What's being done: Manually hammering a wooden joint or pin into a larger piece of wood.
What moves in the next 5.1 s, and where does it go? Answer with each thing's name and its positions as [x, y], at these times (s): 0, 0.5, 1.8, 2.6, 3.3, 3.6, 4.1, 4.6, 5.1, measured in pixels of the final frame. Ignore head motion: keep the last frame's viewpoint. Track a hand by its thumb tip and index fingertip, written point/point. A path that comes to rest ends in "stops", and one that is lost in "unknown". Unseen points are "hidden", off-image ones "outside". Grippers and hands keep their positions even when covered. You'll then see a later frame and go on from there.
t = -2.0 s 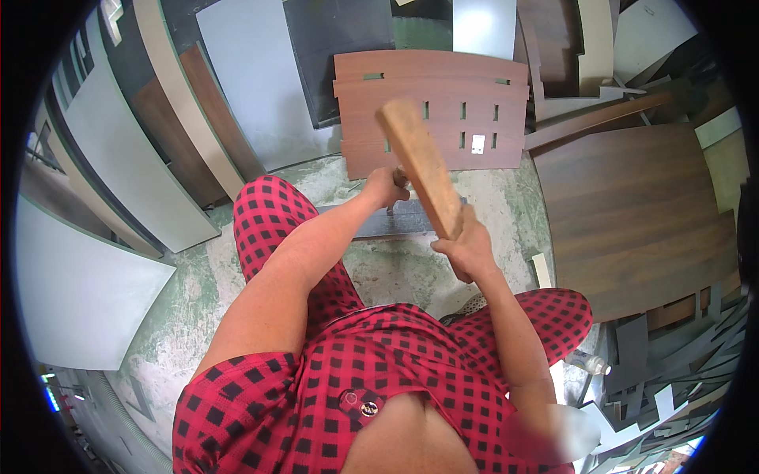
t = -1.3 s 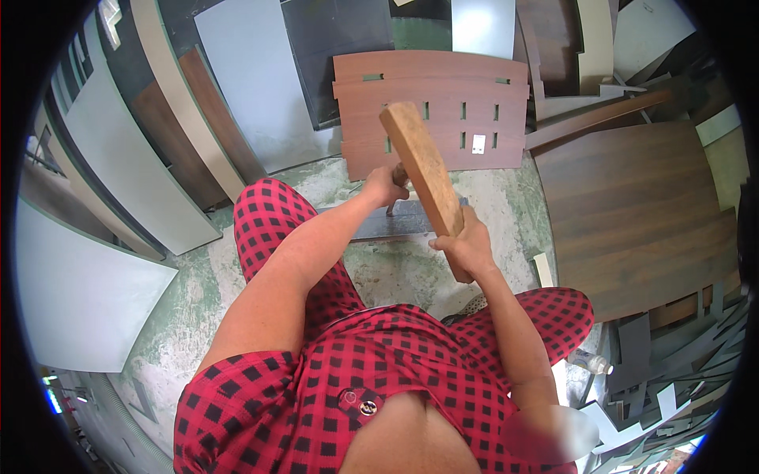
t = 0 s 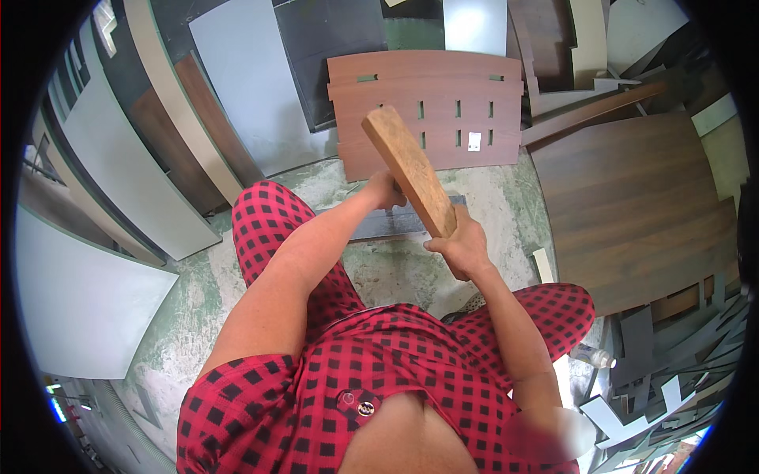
light brown wooden block: [417, 178] [424, 167] [434, 165] [415, 168] [419, 187] [422, 179] [423, 172] [423, 177] [417, 181]

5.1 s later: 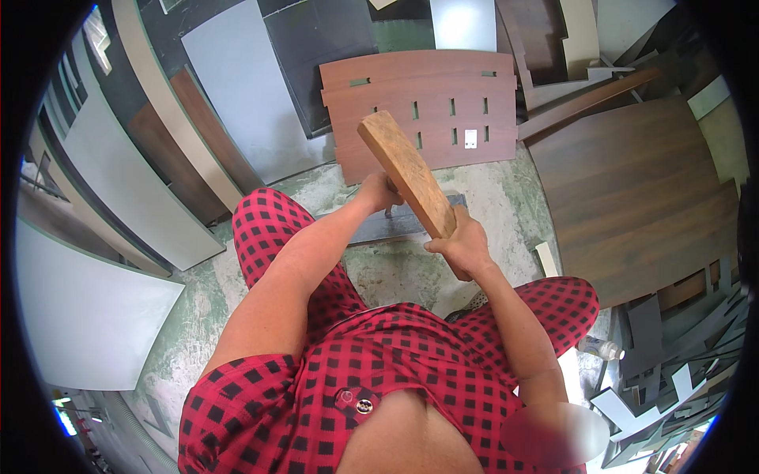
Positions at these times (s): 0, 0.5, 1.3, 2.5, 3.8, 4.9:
light brown wooden block: [414, 181] [408, 185] [415, 178] [403, 184] [418, 167] [418, 173]
right hand: [430, 246]/[451, 218] [429, 250]/[448, 219] [430, 243]/[452, 214] [425, 246]/[443, 214] [432, 234]/[454, 202] [435, 243]/[454, 209]

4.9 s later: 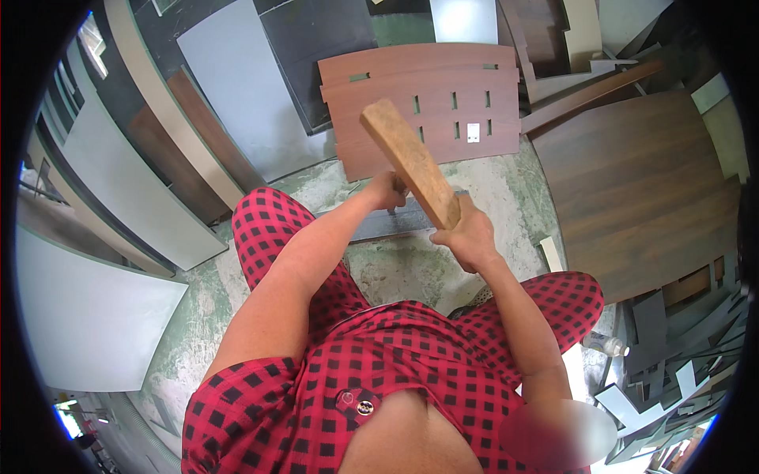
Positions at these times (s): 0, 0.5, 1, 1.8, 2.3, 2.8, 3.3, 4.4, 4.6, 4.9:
light brown wooden block: [417, 168] [419, 169] [421, 160] [433, 180] [482, 164] [485, 156] [585, 171] [595, 173] [600, 179] [600, 178]
wooden-handled chisel: [397, 187] [399, 187] [403, 187] [409, 190] [432, 193] [445, 198] [547, 198] [560, 187] [565, 193] [564, 191]
narrow dark grey plank: [391, 219] [391, 219] [391, 219] [391, 219] [391, 219] [391, 219] [386, 217] [405, 201] [410, 210] [415, 210]
left hand: [400, 201]/[402, 192] [399, 206]/[399, 196] [398, 209]/[404, 197] [397, 212]/[402, 199] [433, 215]/[443, 198] [436, 227]/[447, 202] [363, 235]/[363, 196] [395, 208]/[395, 202] [395, 202]/[396, 213] [398, 204]/[398, 215]
right hand: [436, 239]/[456, 204] [436, 237]/[455, 206] [434, 233]/[457, 202] [436, 237]/[455, 211] [474, 202]/[462, 186] [477, 204]/[458, 184] [576, 214]/[547, 182] [588, 202]/[565, 178] stops

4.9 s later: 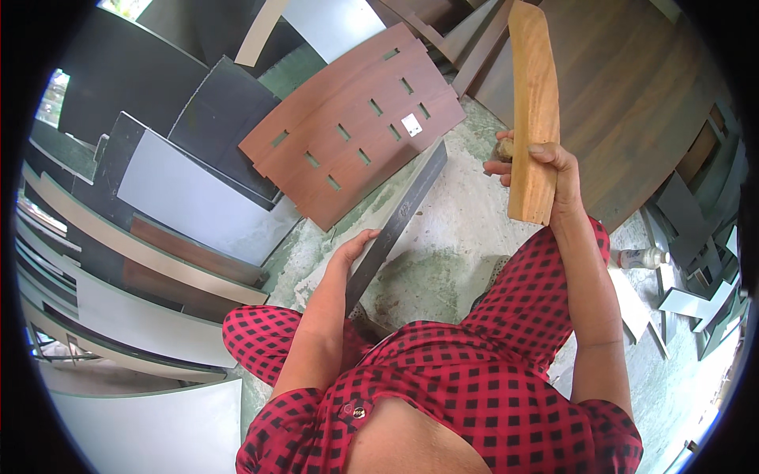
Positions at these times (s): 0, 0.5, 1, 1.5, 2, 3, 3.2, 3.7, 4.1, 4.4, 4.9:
light brown wooden block: [536, 113] [527, 115] [519, 115] [513, 113] [474, 127] [436, 147] [467, 119] [448, 133] [426, 138] [371, 156] [388, 164]
wooden-handled chisel: [505, 149] [499, 153] [494, 155] [488, 158] [464, 170] [424, 191] [372, 192] [367, 200] [369, 201] [378, 196] [387, 194]
left hand: [375, 231]/[383, 239] [382, 264]/[378, 226] [383, 264]/[381, 226] [391, 259]/[388, 228] [401, 206]/[400, 198] [437, 211]/[432, 197] [397, 199]/[386, 190] [383, 204]/[372, 198] [385, 208]/[374, 199] [393, 210]/[386, 197] [397, 212]/[392, 194]
right hand: [534, 150]/[506, 135] [528, 154]/[501, 138] [522, 154]/[497, 139] [518, 157]/[492, 141] [475, 166]/[455, 163] [441, 184]/[427, 176] [463, 157]/[447, 143] [454, 174]/[442, 163] [448, 192]/[443, 167] [411, 229]/[416, 180] [416, 237]/[424, 194]

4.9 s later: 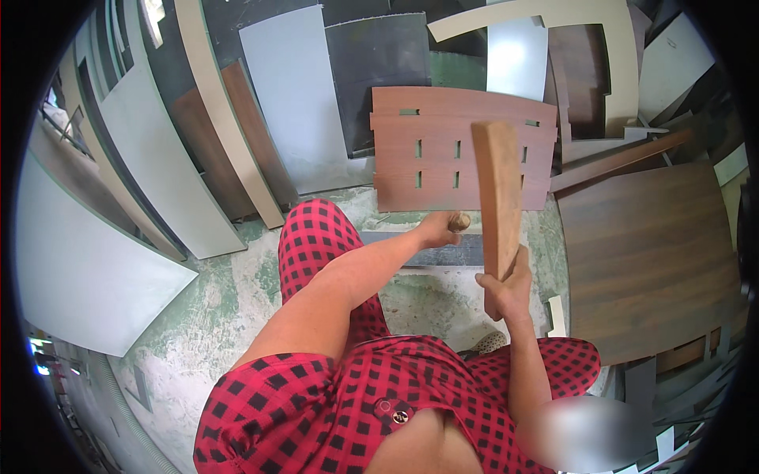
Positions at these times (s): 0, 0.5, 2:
right hand: [481, 274]/[505, 248] [476, 283]/[501, 264] [479, 278]/[506, 257]

